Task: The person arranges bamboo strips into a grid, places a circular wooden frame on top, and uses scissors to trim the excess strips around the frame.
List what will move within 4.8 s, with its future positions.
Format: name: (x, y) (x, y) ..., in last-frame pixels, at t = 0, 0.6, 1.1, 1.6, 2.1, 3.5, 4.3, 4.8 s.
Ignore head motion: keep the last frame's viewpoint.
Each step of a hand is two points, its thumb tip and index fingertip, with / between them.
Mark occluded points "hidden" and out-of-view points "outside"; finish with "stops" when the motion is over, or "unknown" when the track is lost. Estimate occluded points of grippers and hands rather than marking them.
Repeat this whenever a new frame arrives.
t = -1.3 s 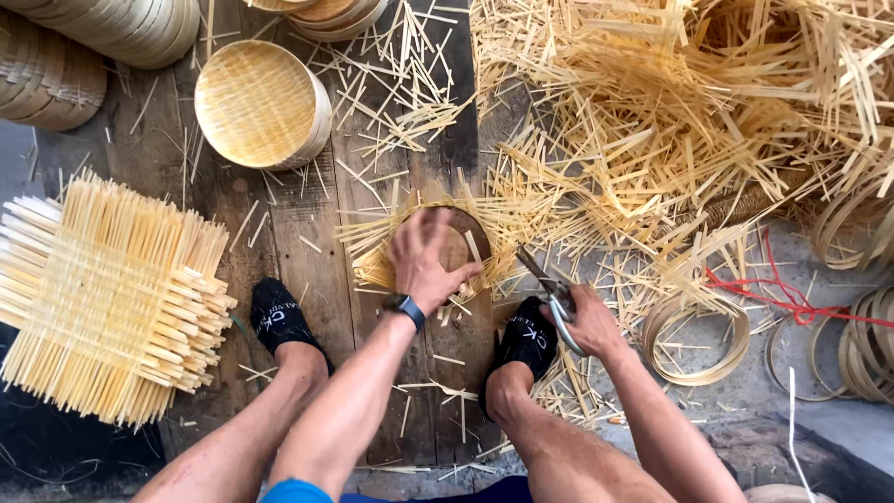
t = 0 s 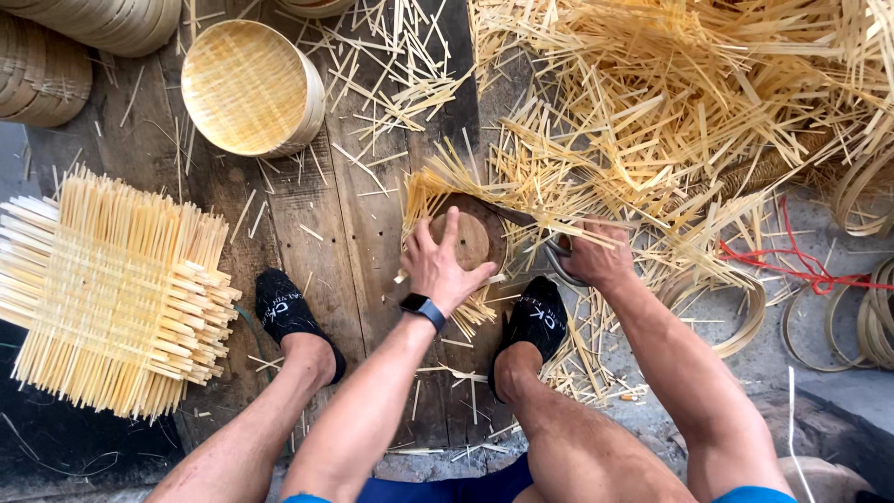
large metal scissors: (538, 235) (521, 246) (524, 248) (513, 233) hidden (526, 246) (527, 247) (566, 257)
round wooden mold with knob: (461, 242) (458, 252) (458, 263) (456, 253) (451, 259) stops
bunch of woven bamboo offcuts: (468, 191) (468, 191) (508, 214) (505, 217) (533, 217) (575, 226) (573, 216) (603, 220)
left hand: (488, 272)/(451, 210) (467, 285)/(478, 222) (442, 298)/(489, 251) (487, 277)/(447, 223) (456, 293)/(466, 231) (456, 299)/(476, 254) (467, 295)/(475, 241) (470, 298)/(477, 242)
right hand: (557, 250)/(580, 230) (530, 244)/(559, 225) (539, 243)/(551, 231) (539, 243)/(547, 224) (572, 244)/(559, 220) (543, 238)/(540, 225) (537, 261)/(558, 234) (562, 279)/(583, 286)

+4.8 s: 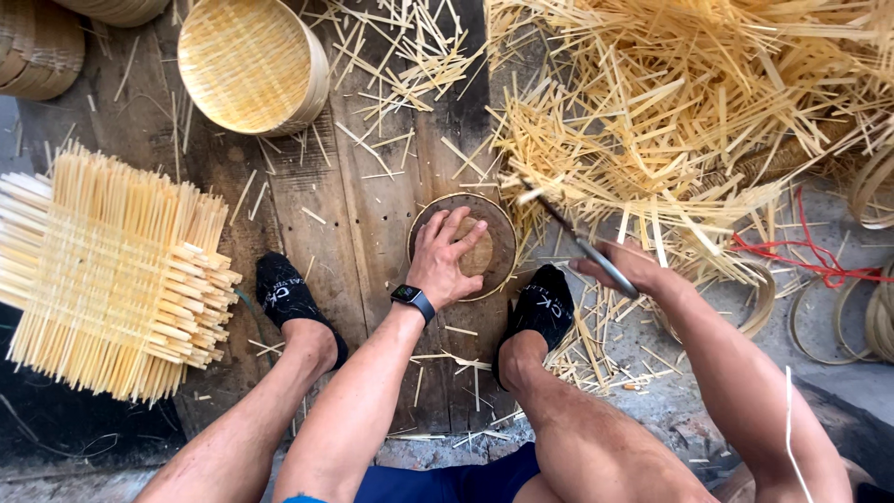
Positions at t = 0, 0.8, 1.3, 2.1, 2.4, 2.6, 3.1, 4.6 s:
large metal scissors: (578, 243) (615, 205) (589, 249) stops
round wooden mold with knob: (464, 246) (464, 254) (463, 258) (456, 254) (455, 256) (454, 253) (450, 245) (505, 290)
round woven bamboo tray: (464, 246) (464, 254) (463, 257) (457, 253) (455, 256) (456, 252) (451, 247) (412, 237)
bunch of woven bamboo offcuts: (622, 207) (655, 158) (596, 168) stops
left hand: (478, 283)/(487, 227) (484, 281)/(475, 228) (462, 210)/(455, 199) (408, 202)/(406, 195) (412, 245)/(405, 237) (412, 240)/(402, 236) (431, 277)/(433, 270) (385, 200)/(375, 189)
right hand: (573, 265)/(594, 273) (591, 199)/(599, 218) (537, 263)/(543, 251) (500, 254)/(503, 252) (499, 257)/(499, 257) (497, 258)/(499, 259) (489, 266)/(487, 281) (538, 296)/(515, 276)

